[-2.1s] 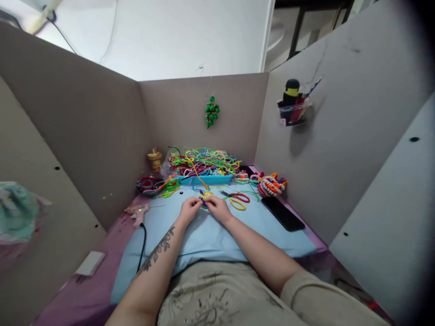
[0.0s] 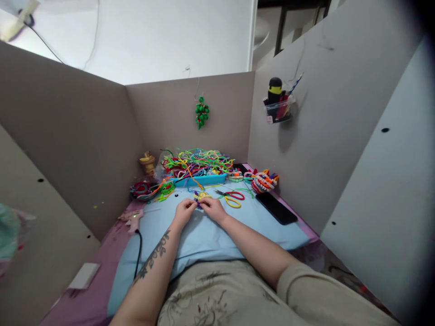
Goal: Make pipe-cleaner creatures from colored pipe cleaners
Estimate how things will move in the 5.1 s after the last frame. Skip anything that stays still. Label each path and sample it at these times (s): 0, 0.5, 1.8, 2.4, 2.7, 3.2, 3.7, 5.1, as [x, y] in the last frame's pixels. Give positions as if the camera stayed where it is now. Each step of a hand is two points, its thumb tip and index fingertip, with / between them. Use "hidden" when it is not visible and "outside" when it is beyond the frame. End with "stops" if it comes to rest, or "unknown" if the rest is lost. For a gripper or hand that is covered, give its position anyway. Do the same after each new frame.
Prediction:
right hand: [201, 204]/[197, 204] [200, 204]/[197, 204] [204, 201]/[201, 201] [211, 193]/[207, 192] [207, 199]/[204, 197] [204, 201]/[203, 203] [204, 199]/[203, 201] [205, 200]/[203, 198]

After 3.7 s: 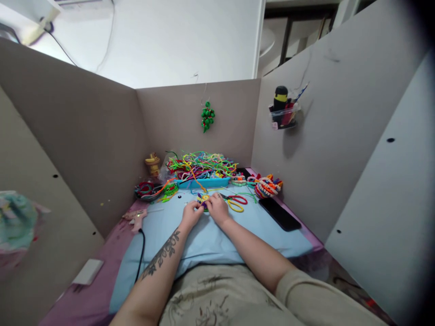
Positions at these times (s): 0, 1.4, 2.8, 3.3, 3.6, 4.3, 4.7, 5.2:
left hand: [202, 207]/[202, 211] [199, 205]/[201, 205] stops

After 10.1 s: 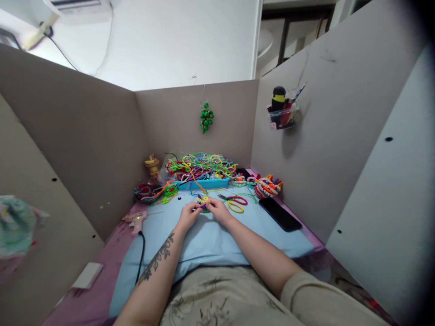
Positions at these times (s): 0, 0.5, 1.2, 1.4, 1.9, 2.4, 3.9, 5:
small purple pipe-cleaner ear: [203, 206] [201, 202] [204, 207] [203, 207] [202, 207] [204, 209] [215, 192] [212, 199]
left hand: [201, 209]/[202, 210] [201, 206]/[200, 207] [204, 208]/[202, 208] [202, 209]/[202, 209] [203, 208]/[201, 212] [203, 210]/[203, 214] [200, 205]/[203, 205] [210, 201]/[210, 202]
right hand: [206, 204]/[205, 207] [207, 204]/[204, 200] [207, 207]/[204, 207] [208, 204]/[205, 201] [206, 205]/[204, 205] [207, 205]/[206, 209] [218, 188]/[216, 190] [213, 194]/[212, 198]

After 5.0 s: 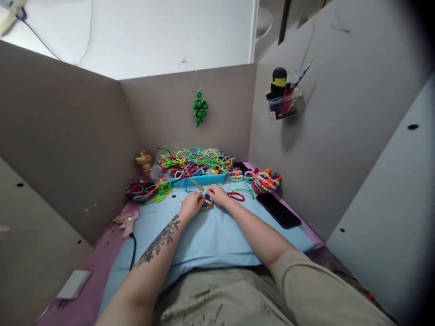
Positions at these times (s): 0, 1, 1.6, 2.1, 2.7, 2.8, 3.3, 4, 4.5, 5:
left hand: [204, 199]/[204, 200] [201, 198]/[203, 198] [191, 210]/[192, 194] [195, 208]/[189, 196] [196, 209]/[191, 196] [195, 209]/[191, 196] [196, 209]/[191, 196] [196, 209]/[192, 197] [193, 206]/[189, 194] [192, 211]/[196, 195]
right hand: [208, 192]/[207, 195] [211, 188]/[208, 189] [211, 200]/[209, 200] [211, 203]/[209, 199] [211, 200]/[208, 198] [212, 201]/[208, 196] [212, 202]/[209, 200] [210, 203]/[209, 200] [213, 202]/[208, 195] [214, 205]/[202, 195]

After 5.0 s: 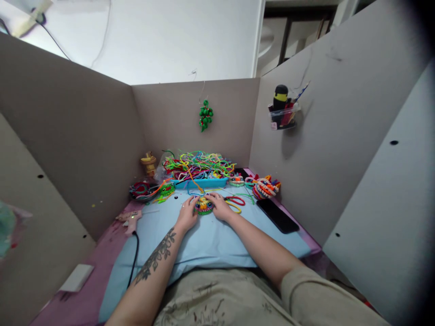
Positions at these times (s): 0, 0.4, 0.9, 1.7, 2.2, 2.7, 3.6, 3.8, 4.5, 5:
left hand: [195, 212]/[199, 197] [195, 214]/[200, 198] [191, 210]/[190, 196] [189, 209]/[187, 197] [186, 208]/[184, 197] [187, 209]/[186, 198] [187, 206]/[188, 200] [188, 207]/[191, 202] [189, 209]/[193, 205] [166, 200]/[168, 196]
right hand: [216, 208]/[205, 197] [216, 208]/[205, 196] [218, 206]/[211, 195] [195, 189]/[189, 187] [185, 192]/[182, 189] [187, 178]/[185, 177] [184, 156]/[178, 155] [195, 163]/[191, 160] [173, 173]/[173, 168] [158, 186]/[156, 189]

